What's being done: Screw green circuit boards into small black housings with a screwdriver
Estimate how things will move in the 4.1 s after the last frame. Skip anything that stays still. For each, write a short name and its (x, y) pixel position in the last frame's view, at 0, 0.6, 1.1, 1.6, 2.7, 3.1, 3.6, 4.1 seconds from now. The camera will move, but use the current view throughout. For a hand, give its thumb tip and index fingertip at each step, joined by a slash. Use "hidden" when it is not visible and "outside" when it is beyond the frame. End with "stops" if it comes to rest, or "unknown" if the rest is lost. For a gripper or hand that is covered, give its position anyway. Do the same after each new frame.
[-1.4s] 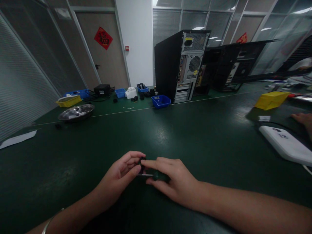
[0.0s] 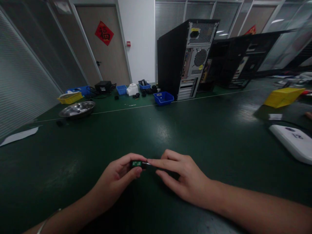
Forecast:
green-handled screwdriver: (161, 169) (163, 172) (162, 171) (163, 173) (159, 182) (162, 169) stops
left hand: (143, 169)/(147, 162) (142, 171)/(149, 166) (143, 171)/(148, 167) (144, 170)/(148, 167) (141, 166)/(144, 151) (140, 162)/(146, 152) (140, 168)/(149, 160) (139, 167)/(148, 163)
right hand: (159, 173)/(146, 163) (158, 177)/(145, 167) (157, 177)/(145, 166) (158, 177)/(145, 168) (157, 192)/(141, 176) (157, 176)/(146, 166) stops

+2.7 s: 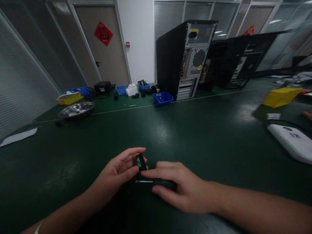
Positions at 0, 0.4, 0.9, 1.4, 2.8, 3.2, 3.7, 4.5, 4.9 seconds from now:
green-handled screwdriver: (158, 183) (161, 170) (161, 169) (162, 171) (166, 163) (164, 173) (167, 187) (161, 183) (160, 184)
small black housing: (141, 162) (140, 160) (138, 165) (140, 167) hidden hidden (146, 185) (148, 182) (147, 183)
small green circuit board: (139, 162) (138, 160) (137, 165) (138, 166) (162, 196) (162, 196) (162, 197) (151, 188) (152, 190)
left hand: (140, 167)/(143, 151) (140, 162)/(145, 152) (140, 168)/(148, 160) (139, 168)/(147, 163) (147, 196)/(156, 178) (157, 229)/(148, 193) (144, 198)/(150, 183) (152, 196)/(153, 182) (155, 197)/(149, 180)
right hand: (156, 192)/(140, 176) (156, 176)/(145, 166) (157, 174)/(146, 164) (157, 175)/(145, 166) (158, 164)/(149, 157) (161, 183)/(152, 177) (167, 208)/(160, 195) (155, 200)/(154, 185) (153, 208)/(153, 187)

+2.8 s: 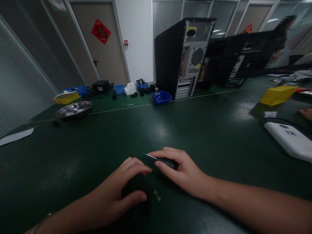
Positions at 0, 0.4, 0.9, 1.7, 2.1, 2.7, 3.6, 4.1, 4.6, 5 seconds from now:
green-handled screwdriver: (163, 161) (162, 171) (165, 185) (159, 181) (158, 182) (159, 180) (162, 175) (164, 175) (161, 177) (163, 182)
small black housing: hidden hidden (144, 184) (145, 181) (145, 181) (144, 172) (48, 136) (143, 174) (140, 165) (58, 133)
small green circuit board: (157, 195) (157, 195) (159, 195) (148, 187) (149, 189) hidden hidden hidden hidden hidden
left hand: (145, 195)/(154, 177) (154, 226)/(146, 192) (142, 196)/(147, 181) (150, 194)/(150, 180) (153, 196)/(146, 179) (145, 175)/(147, 163) (49, 134)/(50, 131) (145, 166)/(146, 163) (140, 159)/(142, 152) (60, 132)/(65, 123)
right hand: (156, 163)/(147, 156) (158, 182)/(150, 176) (165, 206)/(158, 193) (153, 198)/(151, 184) (150, 206)/(151, 186) (151, 203)/(144, 173) (155, 192)/(150, 178) (152, 195)/(147, 173) (152, 190)/(147, 173) (157, 194)/(147, 178)

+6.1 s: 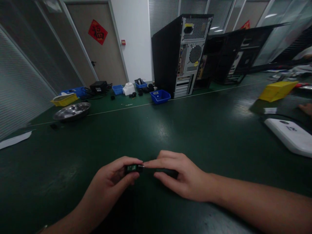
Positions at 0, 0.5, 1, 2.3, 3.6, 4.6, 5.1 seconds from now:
green-handled screwdriver: (159, 170) (159, 172) (159, 173) (158, 181) (160, 170) (163, 163) (162, 165)
small green circuit board: (132, 168) (134, 171) (132, 171) (133, 167) hidden hidden (150, 188)
left hand: (139, 173)/(143, 165) (137, 175)/(146, 167) (139, 176)/(145, 167) (138, 169)/(143, 164) (136, 172)/(140, 167) (145, 196)/(152, 198) (150, 208)/(142, 190)
right hand: (157, 176)/(143, 167) (157, 178)/(143, 170) (155, 180)/(142, 171) (155, 192)/(138, 176) (156, 177)/(144, 168) (158, 170)/(147, 161) (156, 177)/(147, 164)

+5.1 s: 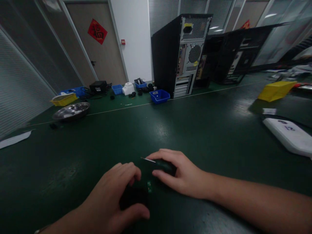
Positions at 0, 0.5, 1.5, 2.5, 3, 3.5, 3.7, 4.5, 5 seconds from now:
green-handled screwdriver: (161, 164) (157, 184) (161, 174) (162, 174) (163, 173) (163, 172) (164, 165) (162, 175) (161, 174)
small black housing: hidden hidden (145, 175) hidden hidden (74, 134) (135, 163) (146, 170) (144, 169)
small green circuit board: (149, 187) (149, 184) (148, 178) hidden hidden hidden (135, 168) (149, 173) (148, 171)
left hand: (149, 207)/(140, 189) (147, 202)/(147, 188) (152, 188)/(147, 169) unknown
right hand: (155, 176)/(146, 164) (151, 198)/(149, 185) (149, 186)/(147, 177) (154, 183)/(146, 176) (154, 181)/(147, 176) (154, 180)/(146, 175) (152, 177)/(148, 164) (151, 187)/(149, 174) (151, 183)/(145, 169)

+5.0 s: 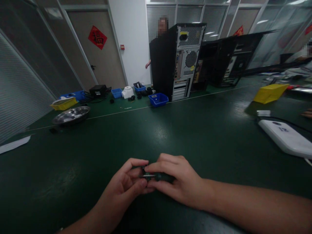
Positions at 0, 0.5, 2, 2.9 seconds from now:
left hand: (152, 180)/(151, 166) (153, 179)/(151, 166) (152, 183)/(144, 168) (152, 180)/(144, 166)

